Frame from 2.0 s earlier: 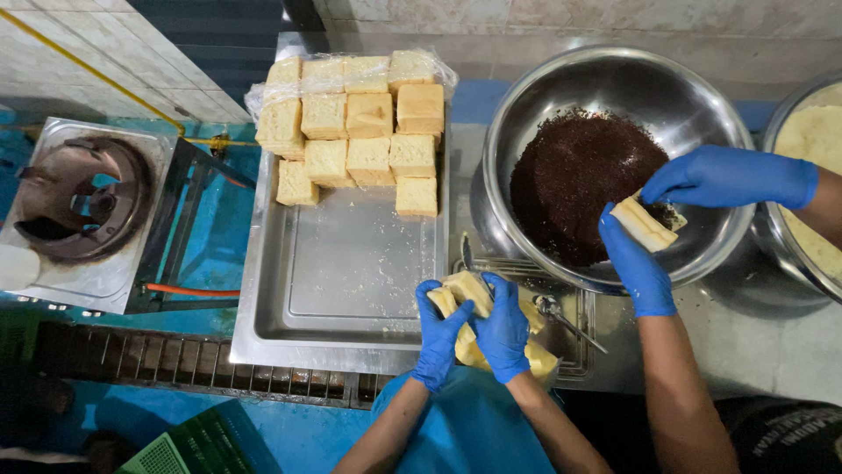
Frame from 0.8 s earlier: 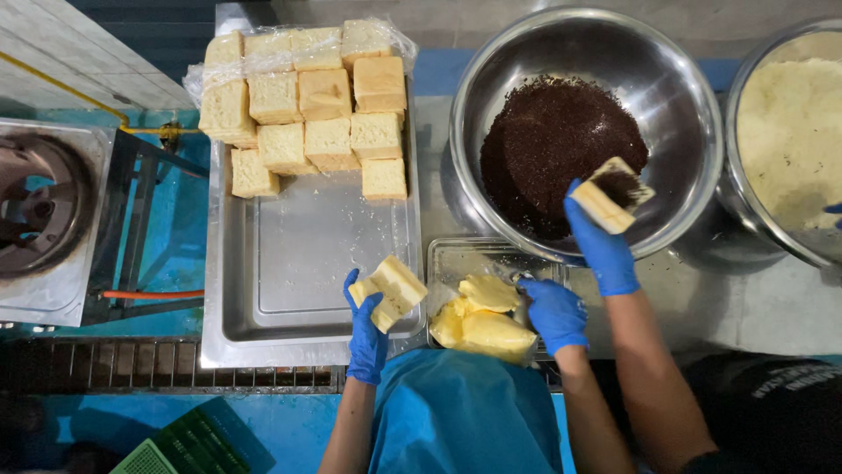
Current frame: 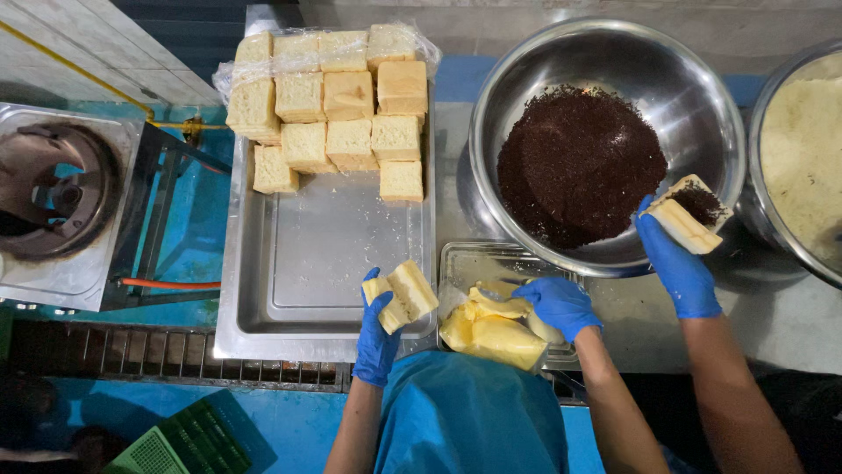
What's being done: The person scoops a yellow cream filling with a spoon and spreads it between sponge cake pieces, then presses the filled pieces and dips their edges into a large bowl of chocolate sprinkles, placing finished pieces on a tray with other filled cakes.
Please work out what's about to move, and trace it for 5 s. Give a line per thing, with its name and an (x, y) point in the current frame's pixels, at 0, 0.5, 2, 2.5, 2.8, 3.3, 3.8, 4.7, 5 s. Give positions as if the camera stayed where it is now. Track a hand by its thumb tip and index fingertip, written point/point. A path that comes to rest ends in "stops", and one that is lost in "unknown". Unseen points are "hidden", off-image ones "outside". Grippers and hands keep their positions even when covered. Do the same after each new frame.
split sponge cake piece: (401, 295) (421, 289) (425, 288) (420, 289) (422, 291) (442, 293) (446, 299) stops
metal spoon: (503, 294) (466, 293) (514, 304) (522, 302) (505, 307) (475, 317) (483, 310) (484, 315) (477, 313)
left hand: (387, 298)/(376, 270) (408, 293)/(400, 265) (398, 286)/(395, 270) (393, 290)/(386, 271) (404, 291)/(394, 269) (431, 287)/(418, 266) (441, 293)/(428, 270) stops
right hand: (551, 276)/(541, 268) (504, 322)/(486, 301) (557, 323)/(531, 303) (549, 306)/(528, 298) (538, 315)/(518, 306) (515, 337)/(490, 312) (534, 340)/(502, 310) (535, 324)/(503, 306) (519, 336)/(496, 313)

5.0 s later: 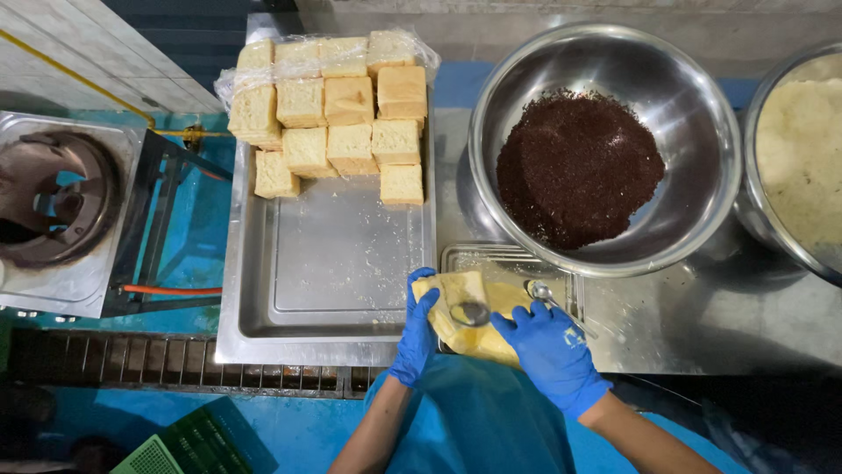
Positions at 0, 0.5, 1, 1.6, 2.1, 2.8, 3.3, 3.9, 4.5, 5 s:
split sponge cake piece: (451, 302) (448, 286) (454, 283) (522, 268) (624, 272) (618, 215) stops
split sponge cake piece: (401, 186) (401, 186) (401, 186) (401, 186) (401, 186) (407, 182) (420, 273) (455, 288) (450, 281) (442, 292)
metal spoon: (479, 315) (526, 300) (477, 297) (508, 324) (516, 312) (527, 294) (487, 280) (480, 245) (514, 275) (497, 260)
left hand: (438, 294)/(432, 274) (425, 283)/(418, 262) (437, 281)/(430, 260) (484, 256)/(489, 236) (607, 252)/(589, 221) (429, 186)/(385, 165) (421, 282)/(396, 247) (463, 311)/(445, 263) (456, 308)/(419, 252) (453, 305)/(423, 263)
right hand: (521, 337)/(498, 314) (542, 307)/(527, 296) (519, 324)/(495, 304) (590, 311)/(591, 285) (589, 288)/(587, 270) (546, 333)/(542, 315) (489, 319)/(485, 298) (463, 308)/(478, 286) (467, 320)/(484, 297) (458, 306)/(478, 294)

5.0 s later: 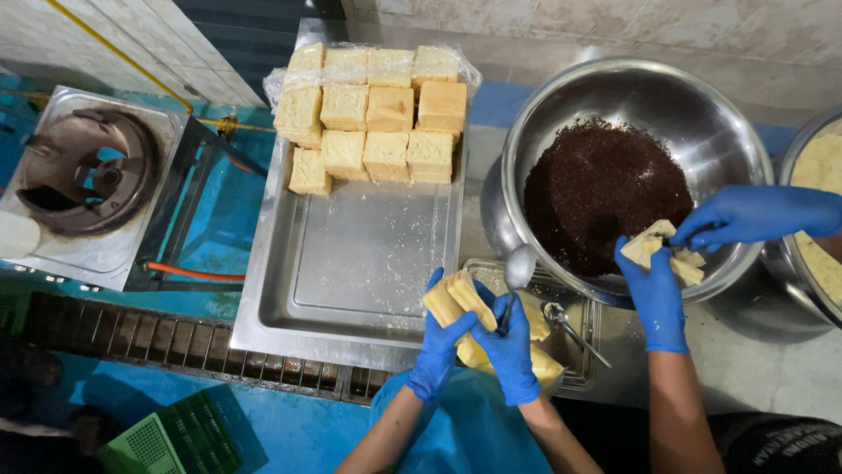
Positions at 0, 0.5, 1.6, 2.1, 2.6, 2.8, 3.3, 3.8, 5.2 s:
split sponge cake piece: (458, 303) (456, 303) (431, 304) (448, 300) (460, 308) (455, 309) (463, 314) (461, 313) (454, 289)
metal spoon: (516, 278) (512, 270) (535, 319) (479, 299) (490, 300) (487, 340) (485, 347) (495, 316) (451, 317)
left hand: (468, 317)/(442, 272) (446, 311)/(453, 294) (415, 302)/(410, 278) (433, 302)/(426, 274) (449, 306)/(443, 277) (446, 306)/(443, 278) (452, 310)/(455, 283) (450, 305)/(453, 282) (412, 285)/(433, 263)
right hand: (472, 319)/(493, 310) (498, 308)/(501, 299) (560, 326)/(549, 312) (518, 331)/(495, 308) (527, 334)/(500, 310) (524, 345)/(500, 336) (520, 343)/(498, 341) (534, 342)/(505, 322) (502, 347)/(470, 324)

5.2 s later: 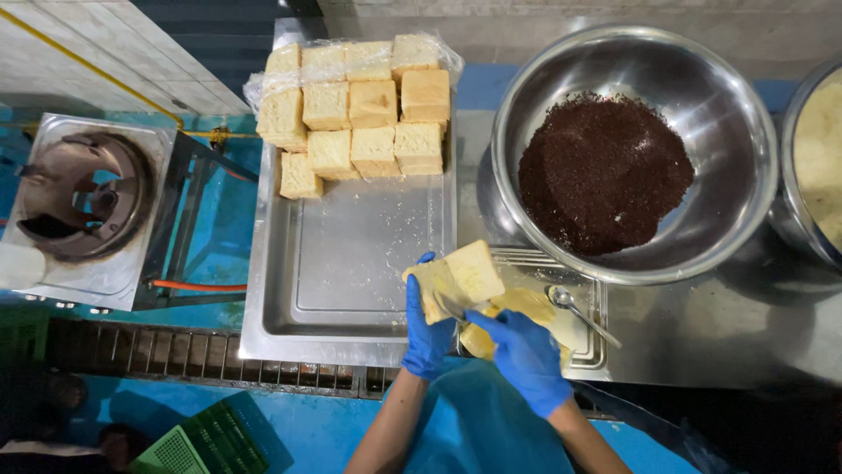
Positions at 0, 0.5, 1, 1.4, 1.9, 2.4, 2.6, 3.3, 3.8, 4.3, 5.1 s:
split sponge cake piece: (455, 280) (455, 279) (457, 285) (454, 284) (454, 288) (448, 288) (447, 291) (456, 293) (463, 295) stops
metal spoon: (455, 309) (462, 319) (473, 300) (464, 305) (454, 302) (455, 317) (460, 316) (475, 323) (514, 298) (480, 297) (462, 319)
left hand: (412, 281)/(432, 257) (413, 283)/(430, 256) (417, 289)/(435, 261) (410, 287)/(431, 259) (405, 290)/(427, 263) (401, 294)/(421, 263) (400, 295)/(420, 263) (412, 288)/(431, 263) (422, 288)/(442, 267) (418, 287)/(444, 263) (412, 288)/(443, 261)
right hand: (509, 335)/(474, 315) (511, 333)/(477, 317) (518, 335)/(484, 313) (508, 334)/(473, 316) (509, 344)/(471, 315) (503, 343)/(470, 320) (505, 347)/(468, 325) (521, 343)/(485, 320) (551, 332)/(518, 305) (521, 329)/(487, 307) (508, 347)/(477, 326)

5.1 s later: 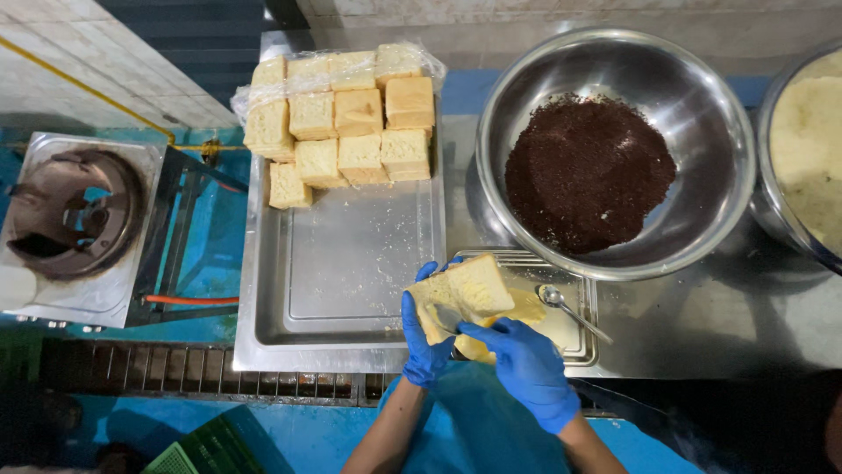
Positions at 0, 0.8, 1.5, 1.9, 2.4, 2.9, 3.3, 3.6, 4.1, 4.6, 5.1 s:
split sponge cake piece: (459, 296) (440, 273) (619, 277) (686, 289) (739, 302) (712, 286) (694, 275) (599, 249) stops
split sponge cake piece: (289, 186) (289, 186) (289, 186) (289, 186) (289, 186) (289, 186) (289, 186) (289, 186) (292, 180) (315, 235) (396, 266)
metal spoon: (454, 321) (458, 302) hidden hidden hidden hidden hidden (557, 302) (542, 305) (528, 308) (499, 282)
left hand: (403, 293)/(433, 265) (370, 266)/(394, 246) (486, 222)/(524, 224) (522, 222)/(560, 224) (564, 237)/(599, 235) (617, 243)/(646, 237) (666, 244)/(654, 215) (364, 205)/(341, 192) (318, 183)/(263, 171) (342, 248)/(281, 225) (409, 265)/(401, 251)
right hand: (501, 348)/(469, 328) (490, 335)/(474, 315) (502, 317)/(495, 299) (501, 312)/(502, 300) (528, 324)/(526, 310) (650, 285)/(638, 255) (566, 308)/(572, 287) (565, 290)/(568, 270) (541, 305)/(541, 286) (541, 322)/(536, 303) (487, 311)/(485, 293)

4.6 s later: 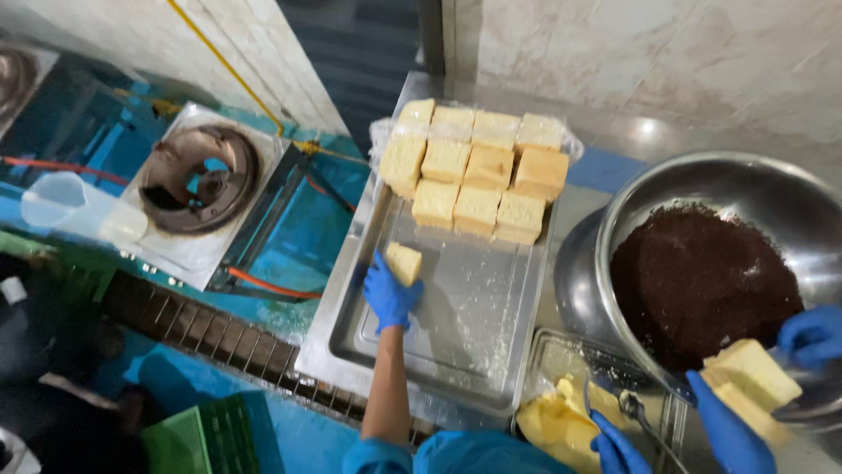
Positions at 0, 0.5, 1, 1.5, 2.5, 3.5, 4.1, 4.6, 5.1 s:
split sponge cake piece: (403, 263) (472, 318) (531, 366) (533, 362) (474, 362) (505, 361) (517, 378) (522, 379) (523, 380)
metal spoon: (588, 402) (569, 366) (565, 345) (569, 340) (605, 390) (522, 385) (535, 405) (540, 396) (548, 387)
left hand: (420, 281)/(374, 243) (484, 320)/(477, 302) (521, 375)/(527, 347) (519, 377)/(513, 329) (458, 368)/(450, 332) (491, 370)/(482, 326) (500, 384)/(498, 337) (501, 385)/(506, 339) (501, 384)/(508, 341)
right hand: (600, 422)/(598, 399) (549, 392)/(551, 372) (537, 384)/(556, 358) (532, 367)/(549, 352) (613, 402)/(604, 391) (567, 410)/(536, 386) (587, 420)/(552, 402) (590, 421)/(555, 402) (596, 427)/(561, 402)

